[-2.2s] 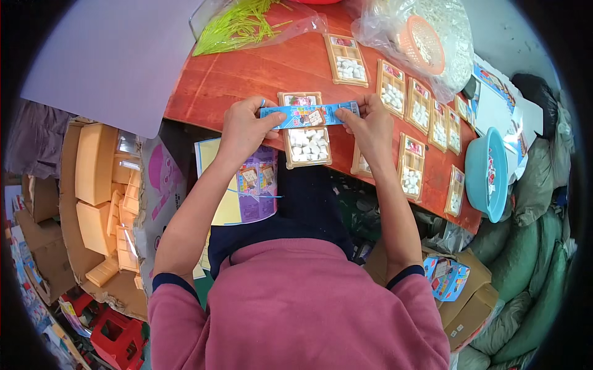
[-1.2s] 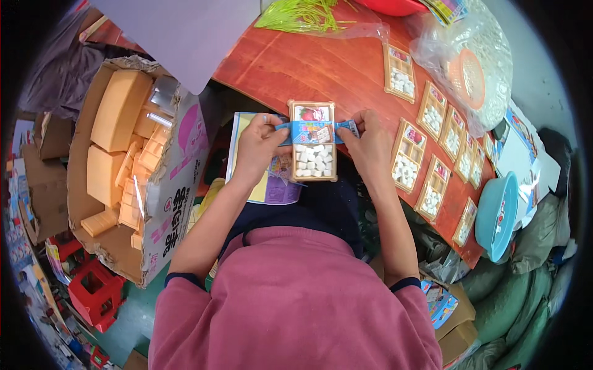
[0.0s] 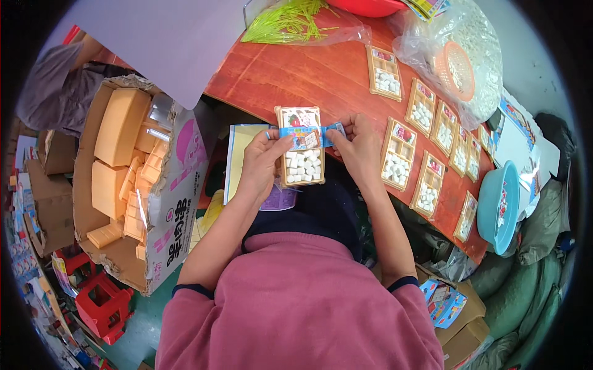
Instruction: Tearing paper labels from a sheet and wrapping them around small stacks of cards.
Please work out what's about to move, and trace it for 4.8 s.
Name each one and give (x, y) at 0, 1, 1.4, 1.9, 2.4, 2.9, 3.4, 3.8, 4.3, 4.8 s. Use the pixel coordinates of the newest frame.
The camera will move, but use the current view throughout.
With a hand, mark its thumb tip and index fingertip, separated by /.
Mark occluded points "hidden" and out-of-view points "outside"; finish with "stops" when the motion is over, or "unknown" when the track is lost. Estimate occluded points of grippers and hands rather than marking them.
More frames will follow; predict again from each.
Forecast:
blue paper label: (303, 139) (265, 129) (279, 131) (263, 130) (268, 131) (344, 116) hidden hidden hidden hidden
tan tray of white candies: (300, 146) (267, 146) (273, 145) (266, 143) (271, 142) (349, 119) (487, 135) stops
yellow-backed label sheet: (255, 168) (255, 168) (255, 168) (255, 168) (255, 168) (255, 168) (255, 168) (265, 176) (256, 191) (270, 196)
left hand: (288, 135)/(287, 133) (268, 134)/(284, 132) (272, 137)/(286, 133) (261, 126)/(280, 126) (268, 120)/(294, 128) (330, 113)/(335, 100) (298, 134)/(299, 127) (265, 136)/(257, 131) (257, 142)/(257, 146) (282, 148)/(282, 146)
right hand: (332, 131)/(342, 128) (286, 130)/(291, 130) (295, 125)/(296, 130) (276, 126)/(283, 133) (285, 121)/(304, 133) (359, 148)/(360, 133) (494, 134)/(487, 129) (419, 126)/(408, 119) (277, 144)/(275, 136) (297, 145)/(298, 148)

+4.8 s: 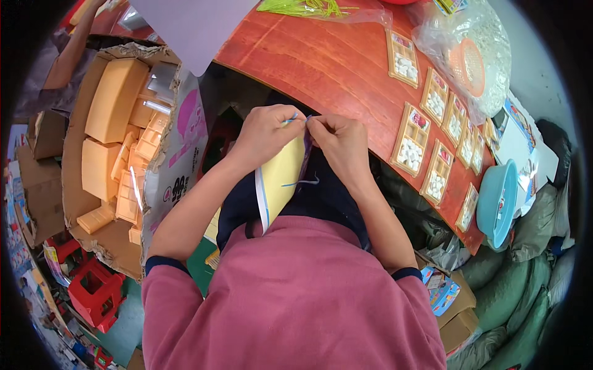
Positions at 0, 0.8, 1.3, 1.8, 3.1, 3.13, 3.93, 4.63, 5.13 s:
yellow-backed label sheet: (281, 174) (285, 175) (280, 172) (282, 173) (267, 163) (269, 163) (270, 149) stops
tan tray of white candies: (410, 140) (410, 140) (410, 140) (410, 140) (410, 140) (410, 140) (412, 137) (390, 136) (390, 136)
purple paper label: hidden hidden hidden (310, 147) (337, 198) (345, 203) (436, 193) (405, 129) (396, 129)
purple paper label: hidden hidden hidden hidden (302, 138) (305, 139) (306, 174) stops
left hand: (299, 123)/(297, 121) (307, 126)/(304, 127) (294, 123)/(294, 128) (303, 124)/(304, 129) (267, 114)/(265, 119) (265, 115)/(263, 119) (409, 156)/(418, 144) (392, 108)/(387, 101) (382, 114)/(376, 96)
right hand: (314, 121)/(313, 125) (318, 128)/(320, 128) (325, 130)/(320, 132) (314, 122)/(314, 127) (377, 188)/(376, 186) (398, 197)/(397, 195) (476, 197)/(474, 192) (443, 142)/(439, 143) (419, 141)/(428, 146)

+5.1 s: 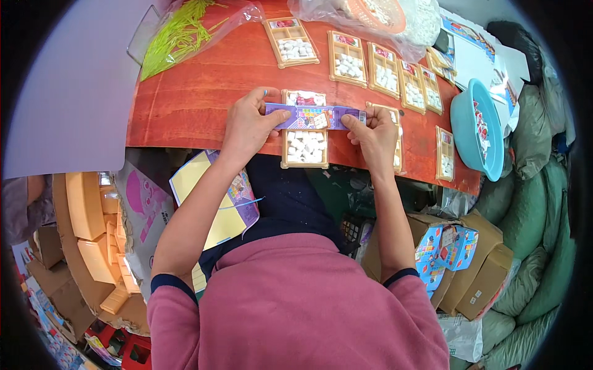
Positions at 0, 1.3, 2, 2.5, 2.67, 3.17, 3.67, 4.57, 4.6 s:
tan tray of white candies: (305, 130) (265, 155) (262, 163) (234, 176) (231, 175) (293, 122) (441, 62) (438, 58) (438, 58)
purple paper label: (313, 117) (264, 149) (263, 155) (230, 163) (226, 163) (290, 119) hidden hidden hidden
tan tray of white candies: (391, 137) (391, 137) (391, 137) (391, 137) (391, 137) (391, 137) (391, 137) (310, 112) (307, 113)
left hand: (287, 113)/(278, 97) (237, 154)/(240, 155) (238, 164)/(247, 153) (225, 167)/(246, 155) (227, 166)/(249, 156) (268, 135)/(272, 119) (222, 169)/(217, 159) (198, 169)/(194, 164) (198, 170)/(194, 166)
right hand: (346, 116)/(360, 116) (292, 132)/(306, 128) (287, 130)/(297, 132) (236, 158)/(256, 155) (238, 156)/(256, 152) (316, 139)/(314, 132) (449, 59)/(436, 63) (301, 124)/(311, 90) (297, 123)/(307, 90)

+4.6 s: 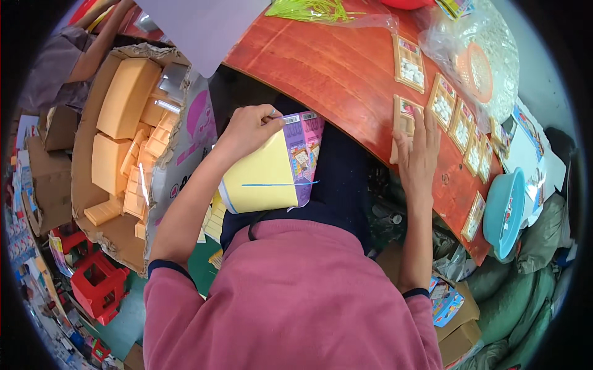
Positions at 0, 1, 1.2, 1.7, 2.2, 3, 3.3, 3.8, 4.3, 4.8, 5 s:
yellow-backed label sheet: (272, 165) (274, 173) (271, 170) (266, 168) (262, 149) (272, 147) stops
tan tray of white candies: (407, 128) (408, 134) (408, 134) (408, 134) (408, 134) (408, 134) (404, 135) (349, 140) (352, 145) (350, 144) (358, 144)
purple paper label: (298, 159) (310, 168) (310, 158) (304, 158) (420, 222) (410, 126) (403, 127) (347, 133) (352, 136) stops
pink paper label: (313, 143) hidden hidden hidden (300, 149) (298, 169) (298, 169) (298, 169) hidden hidden hidden
left hand: (281, 122)/(276, 118) (304, 127)/(304, 126) (293, 125)/(292, 128) (287, 129)/(282, 129) (286, 119)/(282, 98) (392, 116)/(389, 101) (385, 118)/(383, 103) (320, 132)/(311, 125) (334, 138)/(334, 138) (334, 135)/(341, 134) (336, 135)/(349, 134)
right hand: (393, 131)/(412, 110) (318, 125)/(317, 132) (324, 136)/(324, 139) (318, 154)/(317, 147) (466, 204)/(466, 203) (432, 132)/(439, 132) (421, 134)/(433, 134) (376, 131)/(391, 128) (377, 131)/(392, 128) (384, 125)/(390, 127) (374, 124)/(376, 126)

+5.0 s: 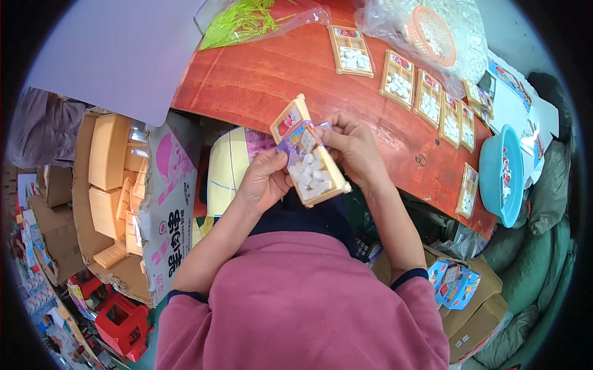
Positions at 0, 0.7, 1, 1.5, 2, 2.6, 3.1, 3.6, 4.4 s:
yellow-backed label sheet: (235, 168) (235, 168) (235, 168) (235, 168) (243, 180) (246, 178) (236, 202) stops
tan tray of white candies: (309, 151) (294, 150) (373, 115) (478, 92) stops
purple paper label: (301, 142) (290, 138) (385, 105) hidden hidden hidden hidden hidden hidden
tan tray of white candies: (467, 191) (467, 191) (467, 191) (459, 184) (450, 178) (345, 110) (352, 115) stops
pink paper label: hidden hidden hidden hidden (260, 182) (265, 166) (267, 177) (271, 176) (266, 169)
left hand: (281, 148)/(298, 143) (278, 150)/(295, 135) (333, 145)/(333, 120) (330, 169)/(337, 159) (255, 158)/(257, 154) (242, 135)/(231, 127) (241, 145)/(244, 148) (250, 146)/(251, 146) (243, 146)/(245, 148)
right hand: (314, 128)/(320, 128) (321, 135)/(313, 132) (398, 131)/(389, 127) (481, 116)/(474, 117) (441, 188)/(456, 177) (328, 121)/(338, 97) (253, 144)/(254, 143) (261, 142)/(263, 144) (275, 162)/(270, 155)

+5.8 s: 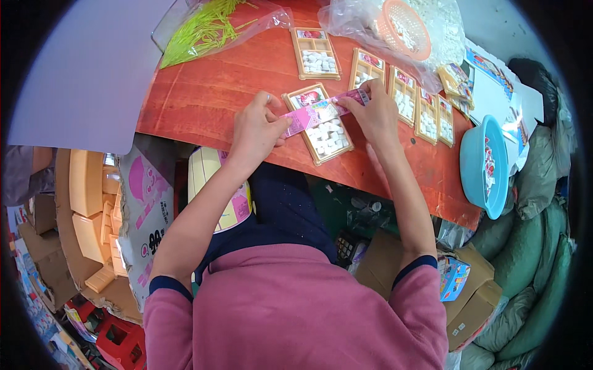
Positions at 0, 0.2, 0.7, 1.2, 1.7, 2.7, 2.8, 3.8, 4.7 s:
yellow-backed label sheet: (219, 190) (219, 190) (219, 190) (219, 190) (219, 190) (219, 190) (219, 190) (208, 218) (214, 218)
tan tray of white candies: (318, 124) (307, 132) (246, 169) (244, 167) (235, 172) (366, 125) (379, 115) (434, 87) (434, 87)
pink paper label: (321, 112) (307, 121) (251, 161) (251, 158) (244, 157) (355, 104) (375, 97) hidden hidden
left hand: (288, 119)/(278, 111) (274, 129)/(264, 124) (223, 167)/(222, 166) (234, 163)/(232, 157) (222, 167)/(230, 153) (261, 177)/(261, 156) (252, 179)/(253, 160) (191, 172)/(195, 174) (214, 175)/(218, 178)
right hand: (341, 99)/(363, 92) (326, 108)/(349, 99) (272, 144)/(293, 129) (274, 143)/(296, 131) (265, 136)/(277, 136) (355, 115)/(348, 114) (376, 105)/(368, 104) (198, 168)/(201, 167) (234, 174)/(219, 163)

